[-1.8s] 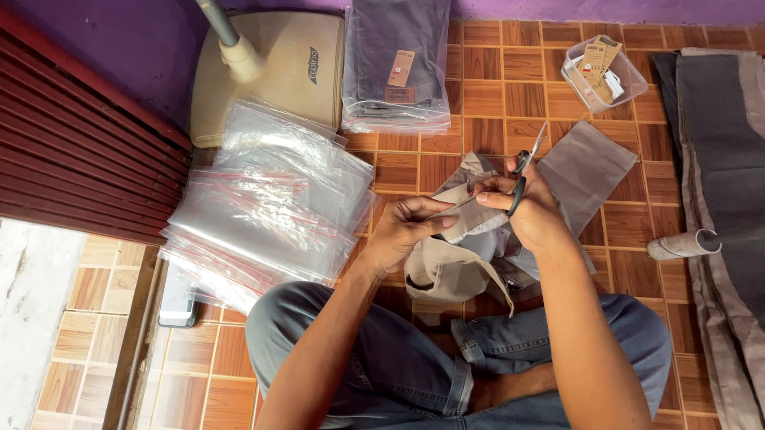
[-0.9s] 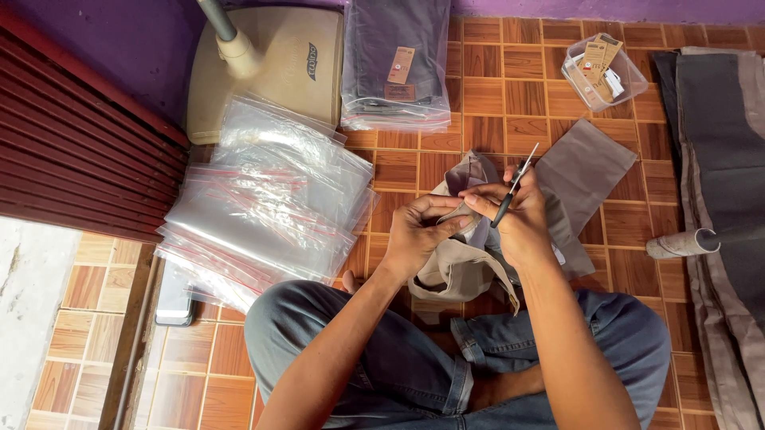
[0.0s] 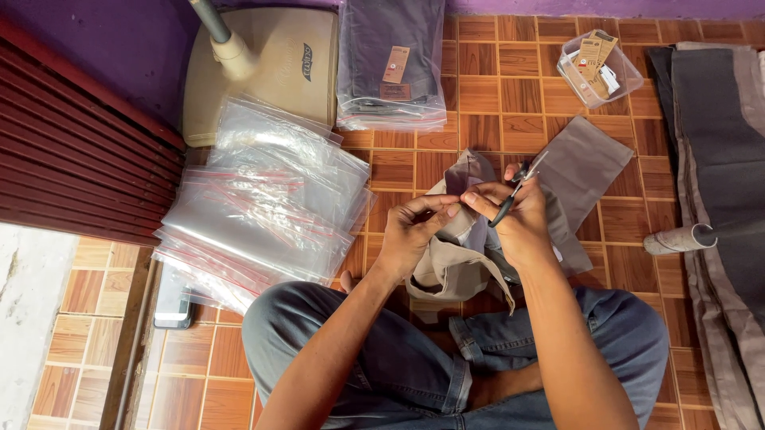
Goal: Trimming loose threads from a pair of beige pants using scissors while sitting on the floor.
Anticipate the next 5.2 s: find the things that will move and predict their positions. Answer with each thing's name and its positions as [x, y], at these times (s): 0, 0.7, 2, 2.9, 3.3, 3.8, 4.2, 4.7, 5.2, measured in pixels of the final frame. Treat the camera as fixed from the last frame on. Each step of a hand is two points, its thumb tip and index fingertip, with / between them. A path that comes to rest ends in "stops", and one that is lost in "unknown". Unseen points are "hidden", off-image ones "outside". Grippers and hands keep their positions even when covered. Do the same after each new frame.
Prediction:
black-handled scissors: [516, 191] [516, 234] [524, 203] [528, 210] [528, 204] [547, 201] [539, 196] stops
beige pants: [495, 232] [495, 227] [529, 230] [520, 232] [517, 233] stops
left hand: [463, 212]/[456, 198] [458, 217]/[448, 183] [474, 218]/[465, 195] [463, 221]/[459, 199] [465, 215]/[462, 206] [476, 211]/[468, 201] [496, 215]/[490, 206] [495, 216]/[488, 199] [491, 216]/[485, 199]
right hand: [468, 197]/[508, 178] [502, 246]/[512, 219] [479, 215]/[523, 188] [481, 220]/[527, 195] [480, 210]/[527, 194] [493, 199]/[527, 181] [492, 200]/[541, 188] [501, 199]/[544, 189] [503, 210]/[540, 201]

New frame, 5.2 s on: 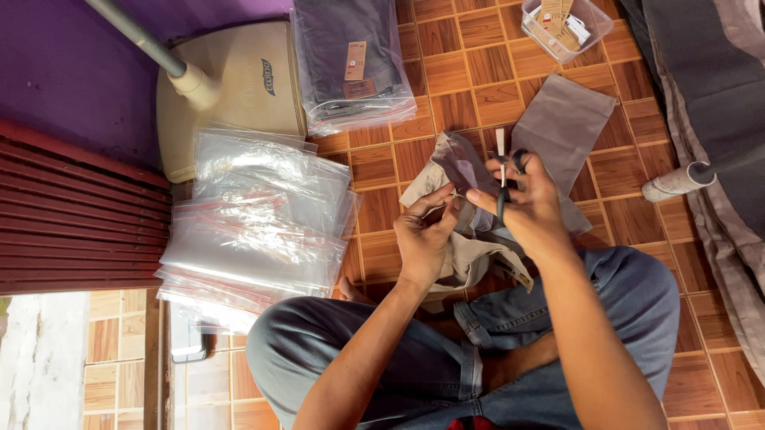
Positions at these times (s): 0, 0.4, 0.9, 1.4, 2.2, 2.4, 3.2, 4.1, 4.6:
black-handled scissors: [504, 177] [511, 229] [498, 223] [500, 221] [504, 181] [498, 181] [502, 183] [514, 187] [507, 185]
left hand: [459, 202]/[451, 185] [460, 208]/[457, 189] [467, 208]/[457, 188] [469, 209]/[443, 183] [456, 210]/[438, 178] [449, 210]/[434, 177] [441, 203]/[431, 189] [460, 210]/[445, 189] [461, 208]/[451, 198]
right hand: [469, 194]/[506, 177] [493, 256]/[543, 246] [481, 251]/[521, 244] [479, 245]/[516, 241] [462, 206]/[503, 168] [457, 206]/[494, 168] [461, 198]/[501, 166] [469, 207]/[508, 173] [470, 198]/[507, 170]

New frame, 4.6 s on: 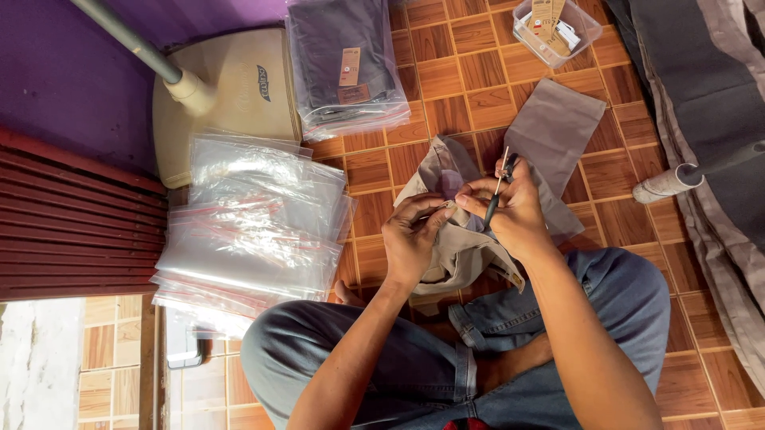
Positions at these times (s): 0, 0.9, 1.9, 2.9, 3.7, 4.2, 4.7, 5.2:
black-handled scissors: [498, 188] [488, 235] [487, 227] [467, 170] [476, 165] [467, 172] [506, 157] [506, 152]
left hand: [453, 211]/[443, 200] [456, 212]/[446, 203] [456, 214]/[447, 205] [424, 230]/[400, 191] [393, 227]/[403, 217] [433, 222]/[413, 202] [378, 237]/[393, 209] [379, 252]/[394, 229]
right hand: [463, 200]/[498, 172] [470, 261]/[505, 243] [496, 246]/[506, 234] [448, 213]/[465, 161] [453, 190]/[473, 154] [439, 203]/[452, 199] [470, 183]/[489, 162] [468, 181]/[495, 146]

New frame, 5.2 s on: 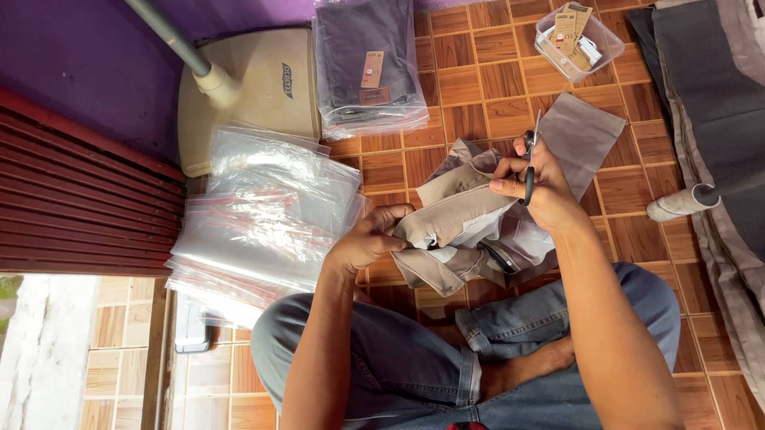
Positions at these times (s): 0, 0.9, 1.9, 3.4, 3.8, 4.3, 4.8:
black-handled scissors: [531, 159] [503, 154] [526, 151] [630, 249] [670, 388] [639, 376] [641, 377]
left hand: [398, 248]/[415, 227] [444, 226]/[439, 221] [425, 223]/[426, 214] [395, 229]/[411, 192] [385, 224]/[400, 185] [382, 240]/[405, 186] [379, 233]/[385, 170]
right hand: [491, 185]/[521, 152] [468, 182]/[500, 153] [487, 180]/[517, 150] [614, 270]/[653, 256] [668, 410]/[680, 389] [683, 400]/[671, 377] [497, 253]/[487, 198]

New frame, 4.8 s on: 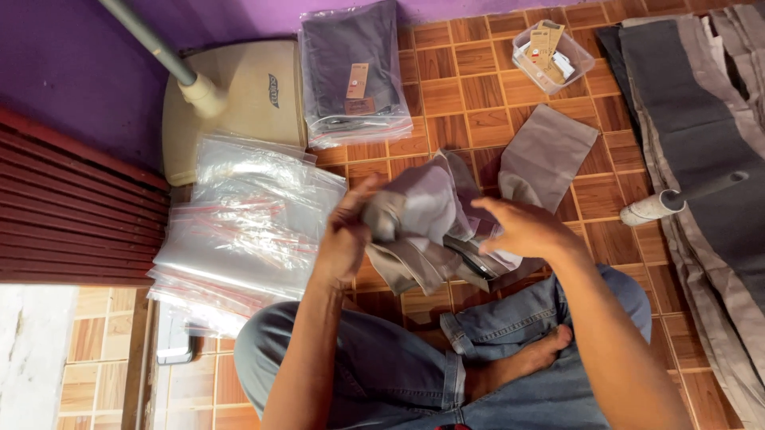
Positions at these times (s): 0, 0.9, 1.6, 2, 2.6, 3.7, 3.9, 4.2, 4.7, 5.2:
beige pants: [471, 220] [466, 214] [444, 222] [446, 226] [453, 229] stops
left hand: [367, 240]/[372, 179] [356, 202]/[399, 202] [349, 206]/[387, 201] [374, 214]/[409, 207] [400, 225]/[420, 227] [415, 237]/[410, 199] [410, 231]/[409, 198] [410, 223]/[412, 192] [407, 223]/[403, 191] [415, 221]/[400, 197]
right hand: [482, 259]/[472, 206] [473, 222]/[457, 198] [468, 273]/[441, 268] [449, 259]/[440, 236] [428, 243]/[424, 226] [447, 172]/[444, 167] [416, 206]/[414, 158] [404, 207]/[401, 189] [416, 170]/[415, 169] [415, 179]/[414, 180]

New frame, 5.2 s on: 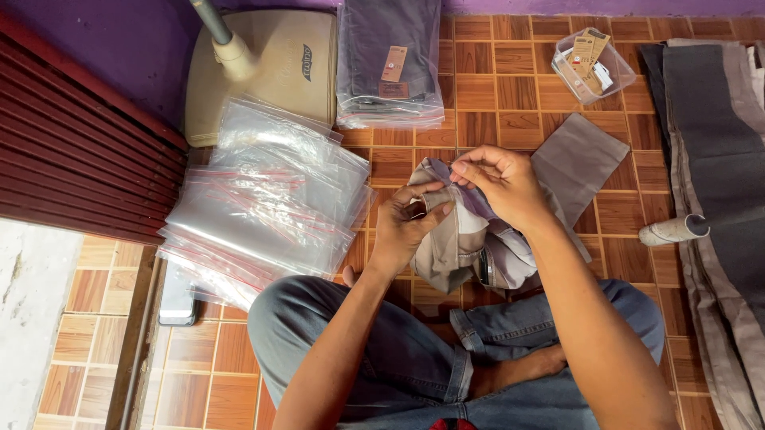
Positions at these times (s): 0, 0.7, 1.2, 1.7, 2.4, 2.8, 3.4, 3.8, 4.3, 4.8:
black-handled scissors: [654, 389] [654, 389] [654, 389] [629, 393] [547, 282] [491, 240] [487, 237] [576, 286] [622, 417] [613, 410]
left hand: [453, 208]/[439, 182] [452, 217]/[444, 205] [444, 221]/[456, 205] [436, 229]/[446, 203] [444, 232]/[458, 207] [442, 233]/[460, 210] [442, 234]/[460, 206] [440, 237]/[445, 174] [315, 200]/[309, 194] [217, 251]/[183, 229]
right hand: [457, 166]/[456, 167] [448, 177]/[447, 175] [453, 179]/[451, 169] [629, 419]/[652, 385] [518, 312]/[555, 286] [479, 268]/[503, 246] [487, 250]/[501, 239] [555, 324]/[589, 282] outside/[641, 415] unknown

